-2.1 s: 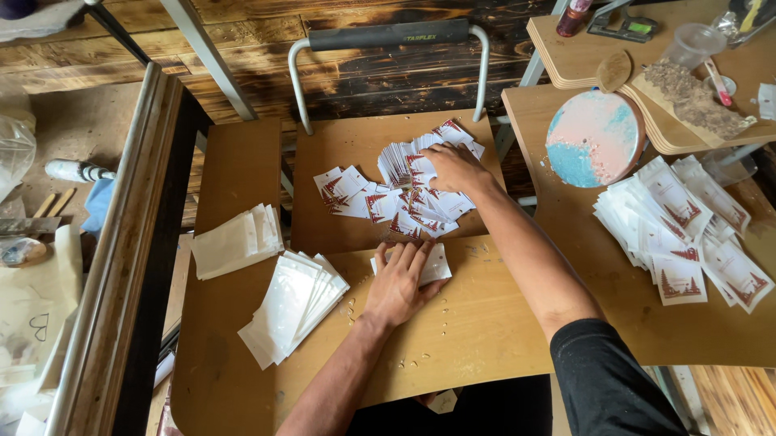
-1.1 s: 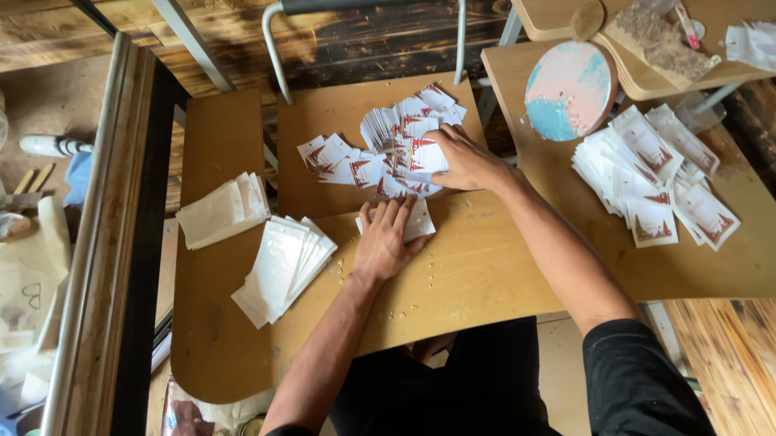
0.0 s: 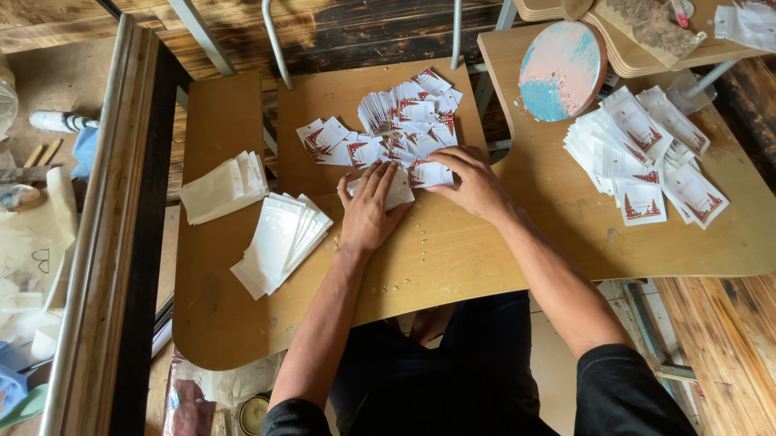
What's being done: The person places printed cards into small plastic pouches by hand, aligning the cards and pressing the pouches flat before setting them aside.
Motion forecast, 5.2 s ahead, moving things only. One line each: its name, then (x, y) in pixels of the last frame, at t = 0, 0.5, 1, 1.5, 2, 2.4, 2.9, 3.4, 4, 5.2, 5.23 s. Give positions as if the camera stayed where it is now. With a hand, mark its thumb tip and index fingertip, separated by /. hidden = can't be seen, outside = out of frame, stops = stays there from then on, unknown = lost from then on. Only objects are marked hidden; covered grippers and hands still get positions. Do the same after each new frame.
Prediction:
small white plastic pouch: (381, 189) (379, 188) (380, 191) (383, 193) (384, 193) (379, 190) (380, 191) (381, 194) (388, 198) (400, 205) (399, 205)
white card with red print: (432, 174) (426, 183) (416, 189) (415, 192) (412, 191) (408, 184) (407, 186) (398, 190) hidden hidden hidden
left hand: (409, 207)/(394, 163) (408, 205)/(391, 162) (409, 209)/(398, 166) (410, 209)/(401, 169) (410, 209)/(402, 170) (405, 204)/(392, 162) (408, 206)/(393, 162) (413, 210)/(400, 167) (419, 216)/(411, 173) (425, 228)/(428, 187) (425, 228)/(429, 187)
right hand: (434, 188)/(428, 157) (425, 193)/(423, 173) (419, 196)/(415, 179) (420, 203)/(414, 182) (421, 205)/(410, 179) (419, 196)/(422, 156) (428, 180)/(426, 174) (420, 191)/(415, 187) (420, 198)/(423, 196) (420, 205)/(437, 208) (420, 204)/(436, 208)

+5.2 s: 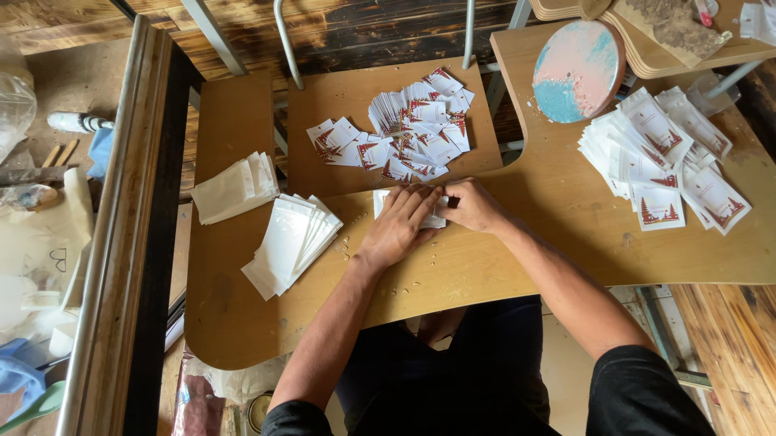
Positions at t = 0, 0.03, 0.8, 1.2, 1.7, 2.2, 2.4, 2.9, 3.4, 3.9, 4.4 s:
small white plastic pouch: (410, 207) (410, 207) (403, 204) (417, 191) (419, 215) (425, 222) (428, 224) (428, 227) (428, 227) (427, 223) (410, 195)
white card with red print: hidden hidden hidden (416, 198) (422, 225) (426, 232) (429, 233) (429, 236) (428, 236) (428, 232) (414, 203)
left hand: (435, 231)/(439, 190) (436, 230)/(440, 189) (437, 224)/(420, 171) (433, 216)/(386, 159) (410, 192)/(412, 184) (417, 199)/(420, 194) (419, 198)/(423, 193) (419, 202)/(424, 199) (408, 198)/(415, 202) (402, 193)/(412, 206) (379, 179)/(394, 169)
right hand: (430, 207)/(448, 210) (431, 206)/(447, 210) (433, 191)/(446, 210) (431, 190)/(446, 206) (431, 192)/(443, 206) (428, 196)/(426, 199) (428, 193)/(423, 198) (426, 200)/(425, 204) (433, 191)/(445, 209) (437, 186)/(453, 207) (430, 206)/(432, 204)

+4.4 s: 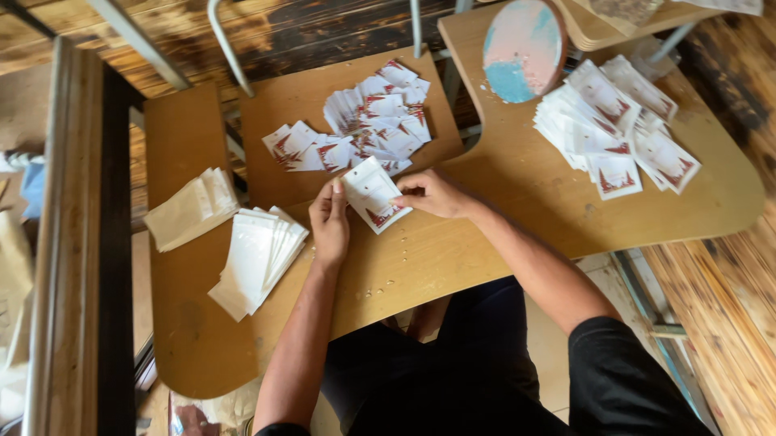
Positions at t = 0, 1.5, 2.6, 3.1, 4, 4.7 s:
small white plastic pouch: (375, 194) (606, 95) stops
white card with red print: (380, 202) (611, 102) stops
left hand: (338, 183)/(352, 171) (370, 189)/(365, 174) (377, 195)/(381, 189) (298, 212)/(293, 207) (252, 251)/(213, 238) (241, 254)/(210, 249)
right hand: (394, 203)/(397, 201) (620, 90)/(630, 88) (388, 188)/(387, 181) stops

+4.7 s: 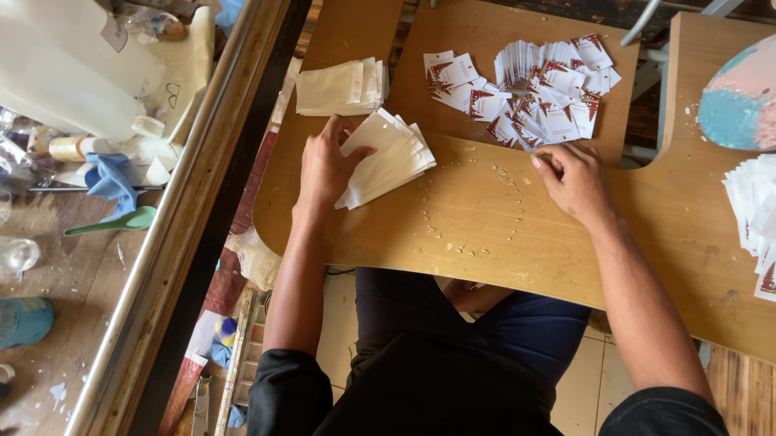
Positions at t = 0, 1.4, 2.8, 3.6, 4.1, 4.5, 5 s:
small white plastic pouch: (373, 148) (521, 148) (529, 146) (521, 153) (509, 166) (505, 167) (502, 164)
left hand: (372, 152)/(351, 133) (518, 151)/(528, 136) (514, 151)/(510, 120) (536, 190)/(554, 138) (528, 196)/(554, 147) (525, 193)/(543, 153) (531, 188)/(540, 143)
right hand: (537, 163)/(536, 154) (547, 161)/(552, 141) (557, 158)/(559, 153) (539, 167)/(545, 164) (529, 183)/(539, 182) (527, 188)/(538, 181) (562, 142)/(570, 120)

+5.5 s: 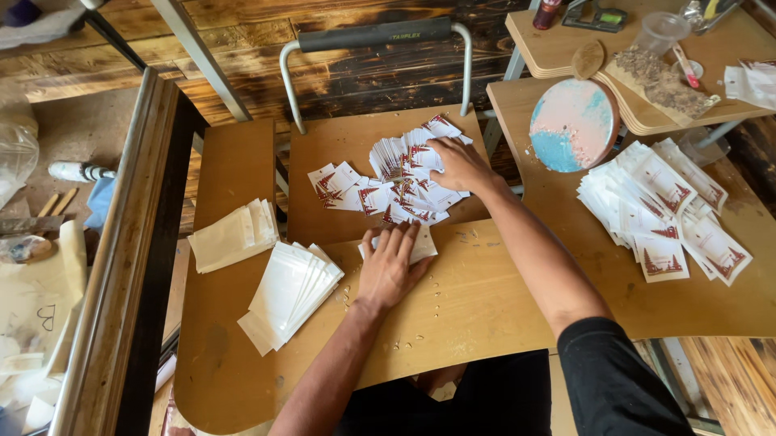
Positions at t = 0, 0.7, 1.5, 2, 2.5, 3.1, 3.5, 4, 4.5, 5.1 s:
white card with red print: (426, 159) (418, 160) (458, 224) (450, 234) (443, 244) (433, 247) (430, 245) (429, 238) (426, 243) (418, 246)
right hand: (430, 171)/(425, 141) (429, 175)/(420, 145) (452, 244)/(450, 197) (445, 246)/(445, 219) (438, 253)/(438, 233) (438, 257)/(435, 237) (437, 258)/(432, 236) (444, 241)/(452, 222) (444, 240)/(450, 236) (438, 249)/(442, 244)

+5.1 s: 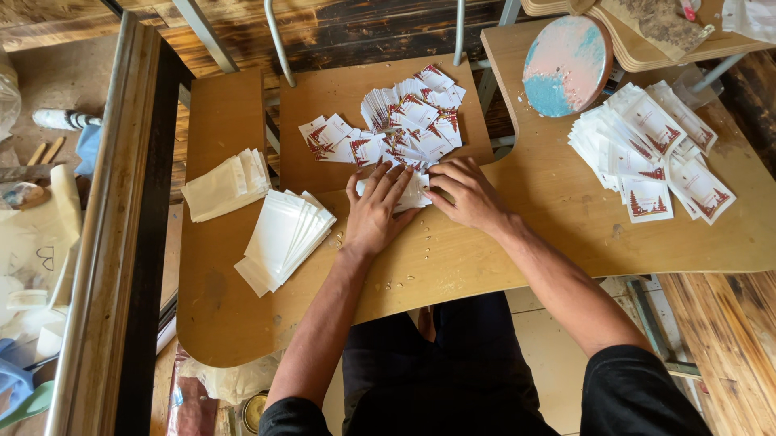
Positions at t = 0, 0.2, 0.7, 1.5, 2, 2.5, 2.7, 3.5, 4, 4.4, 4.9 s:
small white plastic pouch: (393, 193) (393, 193) (399, 193) (406, 197) (411, 202) (416, 206) (416, 206) (416, 198) (414, 203) (425, 225) (426, 226)
white card with red print: (409, 189) (405, 190) hidden hidden hidden hidden hidden (418, 209) (417, 214) (426, 234) (426, 233)
left hand: (416, 209)/(410, 169) (418, 212)/(414, 170) (417, 209)/(417, 168) (419, 210)/(425, 176) (424, 213)/(430, 180) (431, 219)/(435, 187) (431, 220)/(432, 189) (402, 189)/(394, 161) (405, 192)/(403, 175) (413, 204)/(412, 195) (413, 202)/(410, 203)
right hand: (429, 192)/(432, 186) (426, 195)/(430, 188) (422, 191)/(427, 200) (425, 199)/(430, 196) (423, 204)/(431, 198) (424, 208)/(433, 200) (422, 207)/(435, 201) (430, 187)/(435, 199) (428, 188)/(428, 187) (427, 198)/(422, 195) (423, 196)/(417, 194)

